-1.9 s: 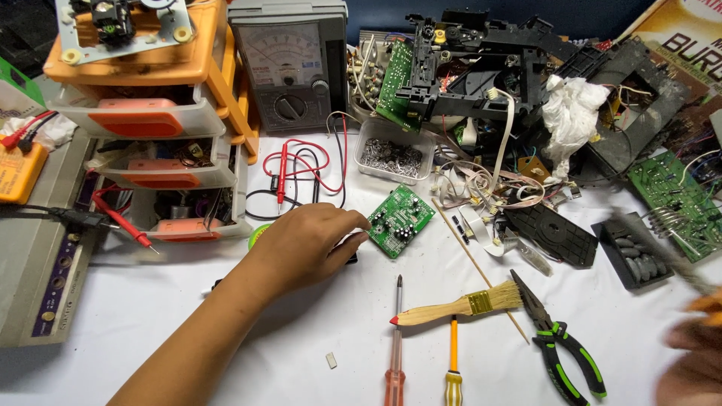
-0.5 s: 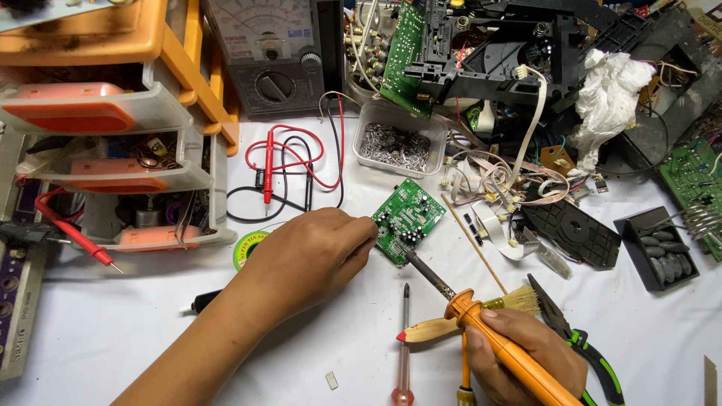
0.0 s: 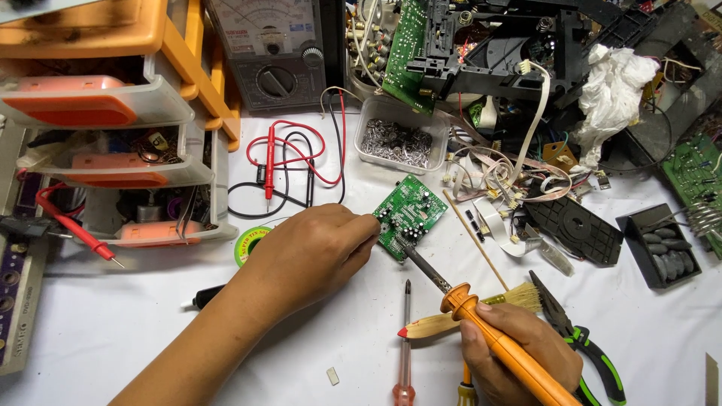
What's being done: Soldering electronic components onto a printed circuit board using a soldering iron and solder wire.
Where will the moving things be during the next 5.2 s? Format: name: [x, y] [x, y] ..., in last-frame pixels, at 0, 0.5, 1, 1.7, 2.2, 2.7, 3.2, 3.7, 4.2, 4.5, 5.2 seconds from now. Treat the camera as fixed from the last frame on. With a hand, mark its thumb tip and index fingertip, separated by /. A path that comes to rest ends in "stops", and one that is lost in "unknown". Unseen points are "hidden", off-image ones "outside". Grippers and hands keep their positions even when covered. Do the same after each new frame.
orange soldering iron: [464, 306] [463, 305] [461, 305] [469, 310] [463, 306] [462, 305] [460, 305] [461, 305] [463, 308] [476, 315] [664, 313]
left hand: [370, 239]/[356, 243] [369, 239]/[357, 244] [372, 237]/[356, 243] [372, 238]/[354, 241] [371, 239]/[354, 244] [371, 239]/[354, 246] [371, 240]/[355, 245] [365, 235]/[359, 235] [364, 234]/[360, 232] [362, 230]/[360, 230] [314, 209]/[306, 192]
right hand: [471, 314]/[482, 305] [470, 315]/[481, 308] [467, 319]/[478, 309] [478, 324]/[488, 314] [471, 318]/[481, 308] [468, 319]/[479, 308] [468, 321]/[478, 310] [469, 321]/[476, 313] [472, 324]/[481, 313] [483, 337]/[495, 321] [702, 342]/[704, 330]

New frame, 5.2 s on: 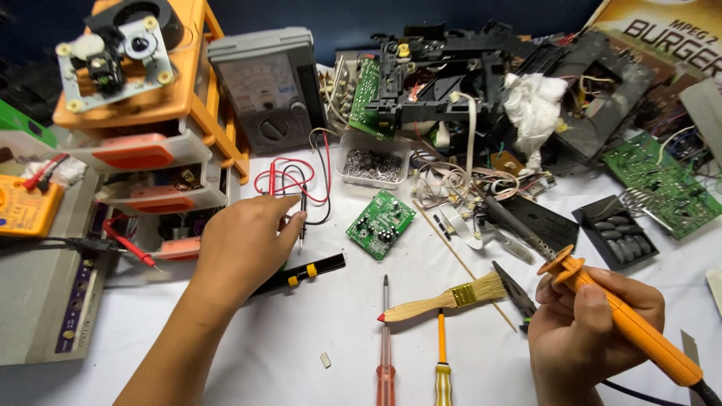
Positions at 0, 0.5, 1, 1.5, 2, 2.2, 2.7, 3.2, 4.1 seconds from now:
orange soldering iron: [569, 271] [645, 277] [624, 282] [630, 281] [604, 282] [573, 278] [541, 281] [506, 286] [433, 290]
small black capacitor: hidden hidden hidden hidden [398, 257] [360, 267] [347, 272] [348, 237] hidden
left hand: [298, 218]/[293, 207] [411, 251]/[419, 253] [424, 237]/[433, 246] [434, 241]/[442, 248] [395, 262]/[405, 252] [356, 273]/[367, 263] [344, 283]/[349, 270] [338, 243]/[346, 240] [354, 241]/[359, 232]
right hand: [593, 288]/[604, 282] [673, 308]/[678, 294] [651, 307]/[655, 296] [653, 309]/[664, 301] [627, 307]/[639, 297] [594, 304]/[607, 292] [557, 301]/[574, 290] [522, 306]/[534, 292] [440, 302]/[447, 293]

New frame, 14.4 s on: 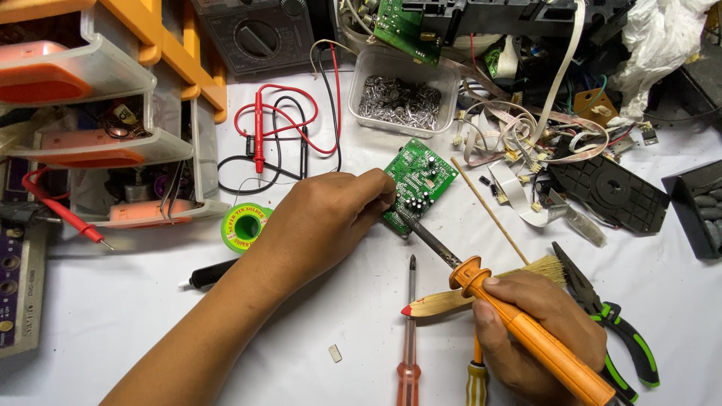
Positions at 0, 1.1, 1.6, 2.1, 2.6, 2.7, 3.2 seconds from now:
orange soldering iron: [474, 280] [471, 283] [479, 289] [514, 308] [580, 306] [585, 303] [595, 304]
left hand: [374, 205]/[379, 200] [376, 205]/[381, 200] [377, 205]/[380, 200] [376, 206]/[381, 199] [380, 221]/[390, 200] [383, 225]/[391, 199] [397, 234]/[397, 199]
right hand: [485, 295]/[491, 283] [481, 305]/[483, 289] [492, 307]/[494, 296] [527, 336]/[540, 315] [599, 339]/[621, 323] [604, 337]/[625, 321] [614, 337]/[637, 321]

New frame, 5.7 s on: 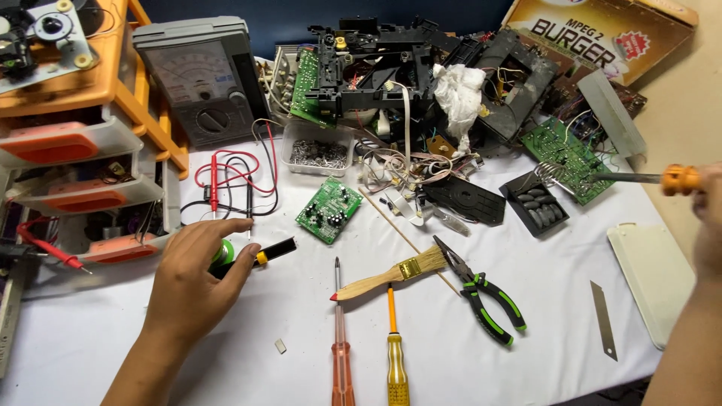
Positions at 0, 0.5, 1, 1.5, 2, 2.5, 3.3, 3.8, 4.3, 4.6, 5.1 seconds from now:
orange soldering iron: [680, 180] [605, 178] [604, 190] [583, 188] stops
small green circuit board: [329, 211] [329, 211] [329, 211] [329, 211] [323, 219] [329, 217] [333, 274] [342, 272] [345, 266] [342, 265] [337, 260]
left hand: [253, 248]/[248, 229] [249, 253]/[245, 236] [250, 253]/[248, 235] [229, 262]/[256, 231] [237, 256]/[244, 229] [257, 266]/[263, 238] [327, 312]/[294, 247] [316, 311]/[287, 246] [315, 298]/[297, 239] [312, 298]/[301, 247] [305, 288]/[286, 268]
right hand: [707, 171]/[695, 187] [627, 169]/[625, 168] [620, 208]/[626, 187] [391, 249]/[382, 214] [340, 204]/[313, 202] [348, 236]/[311, 192] [350, 295]/[306, 244] [351, 297]/[329, 234] [352, 290]/[336, 238] [349, 289]/[335, 241] [352, 283]/[344, 240]

